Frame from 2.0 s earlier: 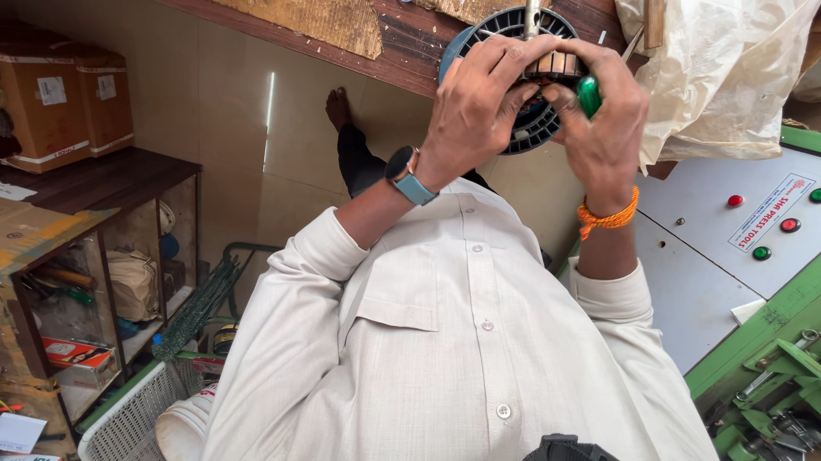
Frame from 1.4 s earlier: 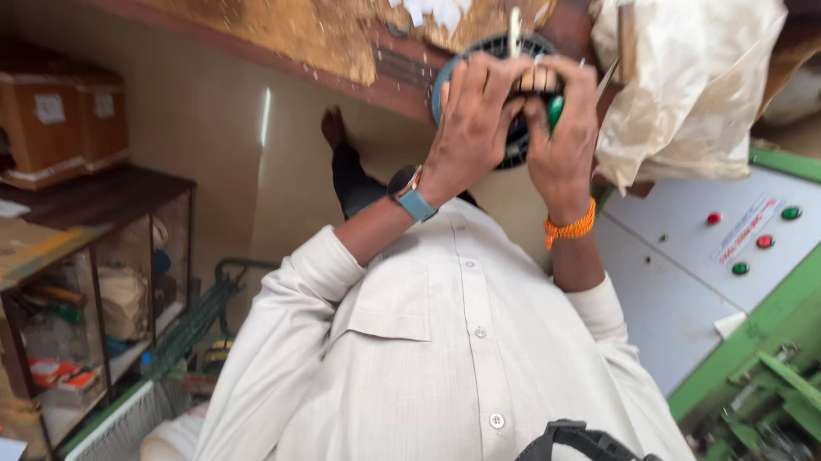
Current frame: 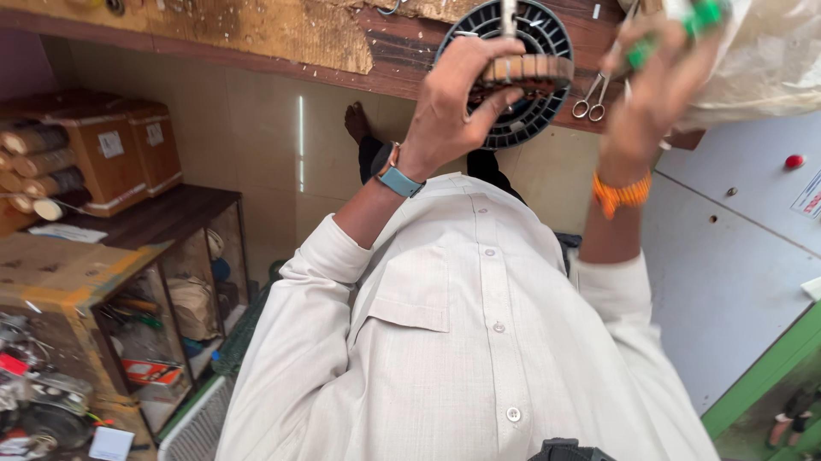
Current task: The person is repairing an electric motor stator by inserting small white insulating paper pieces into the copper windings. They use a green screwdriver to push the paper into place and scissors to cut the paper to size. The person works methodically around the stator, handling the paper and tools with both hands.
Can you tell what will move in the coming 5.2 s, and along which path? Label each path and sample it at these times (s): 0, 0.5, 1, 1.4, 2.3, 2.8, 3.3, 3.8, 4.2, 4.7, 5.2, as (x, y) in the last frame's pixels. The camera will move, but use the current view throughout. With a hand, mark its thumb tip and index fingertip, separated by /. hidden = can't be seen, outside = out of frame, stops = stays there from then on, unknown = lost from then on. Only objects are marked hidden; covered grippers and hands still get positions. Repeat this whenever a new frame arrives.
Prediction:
motor stator with copper windings and shaft: (523, 73) (527, 72) (524, 70) (531, 61) (535, 65) (545, 62) (543, 61) (537, 68) (538, 64) (529, 61) (512, 70)
green-handled screwdriver: (661, 41) (703, 35) (751, 29) (794, 23) (601, 38) (597, 112) (707, 45) (664, 58) (605, 126) (647, 90) (624, 58)
left hand: (516, 95)/(519, 44) (512, 91)/(533, 41) (516, 88)/(531, 49) (521, 87)/(511, 17) (537, 92)/(537, 41) (543, 86)/(542, 39) (548, 82)/(546, 37) (537, 89)/(556, 28) (538, 86)/(550, 48) (525, 71)/(525, 36) (487, 92)/(500, 51)
right hand: (661, 34)/(668, 13) (551, 4)/(538, 7) outside (788, 27)/outside (601, 45)/outside (604, 111)/(671, 96) (711, 48)/outside (627, 64)/(702, 7) (570, 114)/(601, 103) (628, 88)/(641, 68) (565, 31)/(573, 28)

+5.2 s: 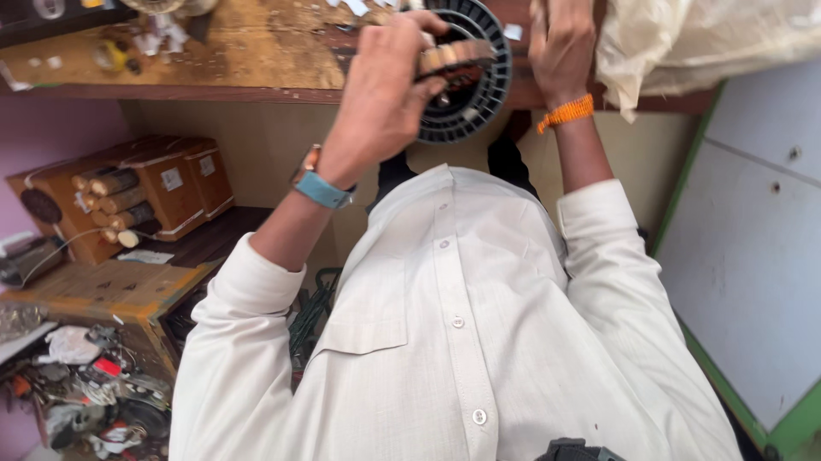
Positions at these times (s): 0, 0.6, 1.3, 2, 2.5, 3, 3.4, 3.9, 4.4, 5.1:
motor stator with copper windings and shaft: (452, 61) (471, 38) (435, 60) (451, 68) (466, 46) (454, 48) (466, 41) (469, 38) (471, 41) (474, 53)
green-handled screwdriver: (578, 20) outside stops
small white insulating paper piece: (513, 32) (595, 5) (486, 130) (499, 74) (478, 76) (498, 60) (496, 51) (496, 42) (495, 49) (490, 65)
left hand: (432, 87)/(429, 46) (461, 63)/(447, 4) (469, 150)/(470, 107) (452, 85)/(436, 38) (480, 58)/(458, 26) (476, 53)/(464, 21) (484, 52)/(477, 5) (495, 46)/(483, 8) (489, 54)/(487, 21) (486, 72)/(484, 36)
right hand: (538, 6)/(545, 1) (597, 4)/outside (502, 119)/(497, 117) (503, 61)/(513, 68) (484, 64)/(494, 75) (499, 56)/(509, 64) (513, 48)/(504, 53) (511, 43)/(501, 38) (502, 49)/(507, 45) (504, 83)/(490, 73)

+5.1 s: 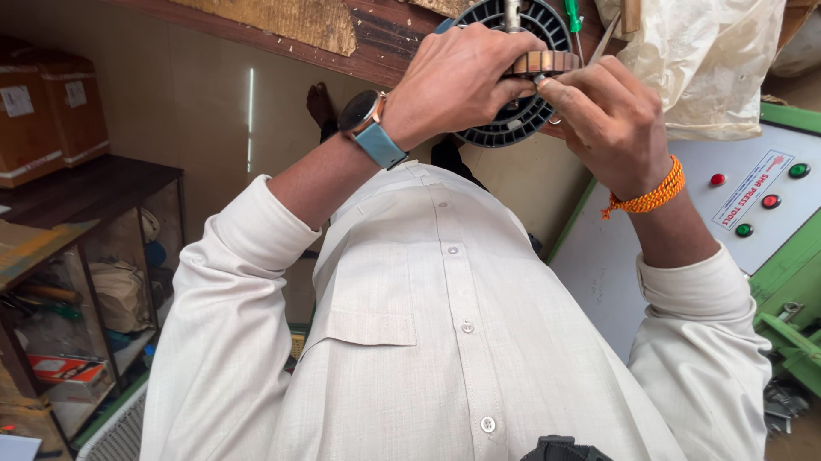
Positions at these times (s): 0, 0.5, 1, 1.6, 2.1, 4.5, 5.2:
motor stator with copper windings and shaft: (536, 64) (544, 59) (545, 49) (518, 100) (508, 117) (514, 113) (517, 119)
green-handled screwdriver: (573, 22) (573, 22) (573, 22) (573, 22) hidden hidden (657, 187)
left hand: (530, 84)/(535, 50) (543, 79)/(538, 56) (543, 70)/(538, 43) (506, 121)/(532, 72) (507, 139)/(498, 99) (508, 148)/(493, 119) (513, 157)/(499, 138)
right hand: (546, 99)/(547, 87) (558, 98)/(551, 68) (516, 105)/(546, 61) (513, 115)/(548, 66) (501, 135)/(529, 96) unknown

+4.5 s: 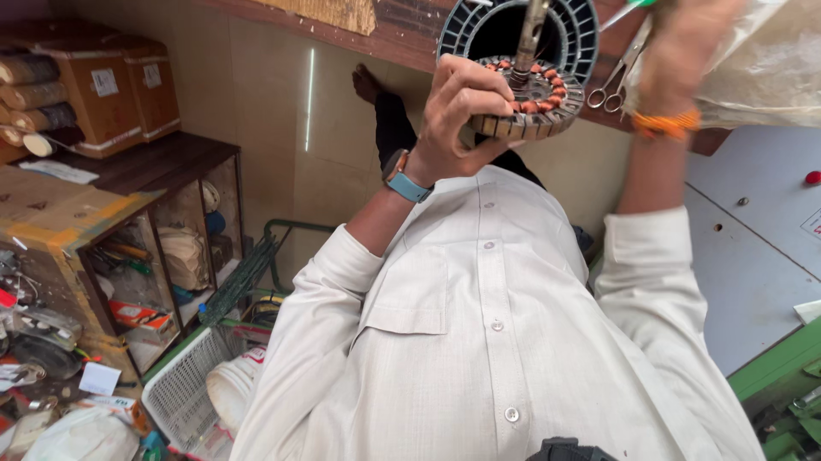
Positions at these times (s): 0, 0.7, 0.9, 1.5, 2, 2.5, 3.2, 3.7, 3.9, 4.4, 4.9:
motor stator with copper windings and shaft: (526, 100) (533, 109) (537, 107) (542, 104) (546, 102) (549, 101) (546, 102) (548, 102) (551, 98) (560, 96) (558, 97)
green-handled screwdriver: hidden (690, 180) (630, 178) (613, 192) (615, 191) (583, 158) (573, 186) (579, 148) (624, 178) (579, 183) (561, 175)
left hand: (525, 138)/(505, 106) (533, 149)/(513, 128) (535, 145)/(518, 125) (540, 148)/(526, 125) (547, 146)/(535, 110) (556, 141)/(540, 105) (550, 142)/(540, 114) (552, 136)/(542, 103) (560, 137)/(545, 101) (569, 139)/(556, 103) (571, 140)/(555, 104)

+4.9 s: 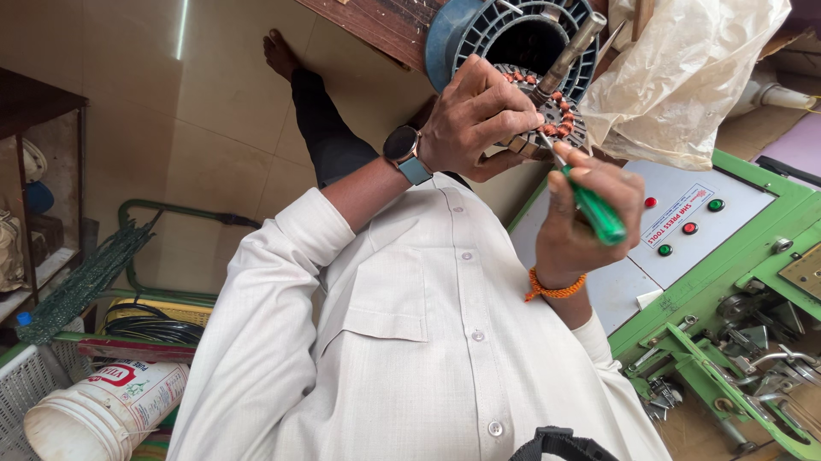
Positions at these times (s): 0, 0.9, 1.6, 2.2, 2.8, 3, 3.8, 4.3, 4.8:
motor stator with copper windings and shaft: (536, 115) (538, 112) (514, 84) (496, 67) (522, 70) (527, 71) (528, 76) (515, 82) (519, 80)
green-handled screwdriver: (582, 195) (623, 191) (662, 184) (558, 136) (560, 146) (561, 125) (561, 114) (526, 115) (526, 179)
left hand: (537, 156)/(537, 122) (534, 146)/(535, 114) (496, 100)/(494, 59) (481, 79)/(478, 35) (505, 87)/(508, 44) (511, 89)/(514, 45) (516, 95)/(521, 53) (502, 100)/(516, 60) (507, 94)/(523, 52)
right hand: (552, 169)/(583, 169) (625, 185)/(644, 168) (664, 198)/(657, 173) (535, 165)/(579, 105) (549, 141)/(560, 107) (554, 130)/(566, 102) (564, 136)/(569, 102) (528, 152)/(531, 112) (517, 172)/(521, 146)

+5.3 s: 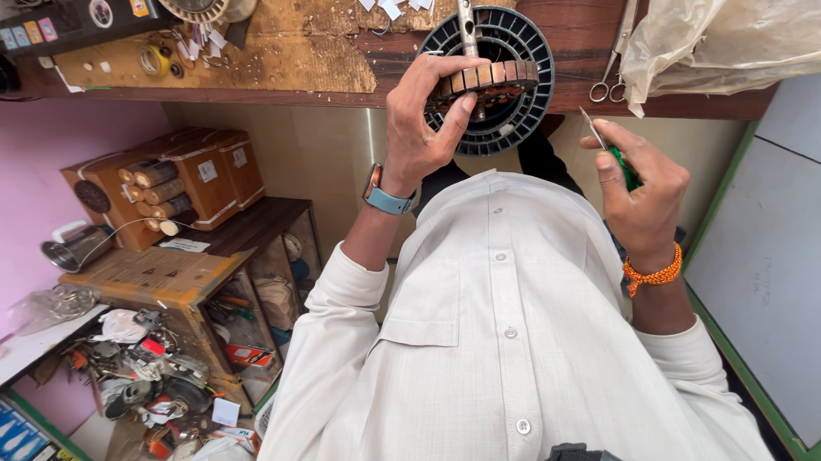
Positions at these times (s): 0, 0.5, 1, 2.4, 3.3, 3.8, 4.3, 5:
motor stator with copper windings and shaft: (485, 83) (482, 78) (477, 66) (496, 82) (492, 74) (496, 70) (516, 61) (514, 76)
green-handled screwdriver: (614, 156) (630, 140) (586, 73) (637, 130) (548, 124) (519, 103) (524, 98) (542, 82)
left hand: (469, 95)/(474, 65) (472, 82)/(464, 53) (466, 96)/(462, 47) (480, 92)/(498, 58) (493, 87)/(478, 56) (495, 82)/(481, 51) (517, 79)/(502, 39) (518, 92)/(511, 58)
right hand: (600, 147)/(603, 123) (620, 132)/(618, 109) (559, 78)/(560, 43) (642, 115)/(638, 97) (526, 127)/(533, 102) (524, 126)/(523, 102) (532, 129)/(525, 100) (574, 91)/(564, 76)

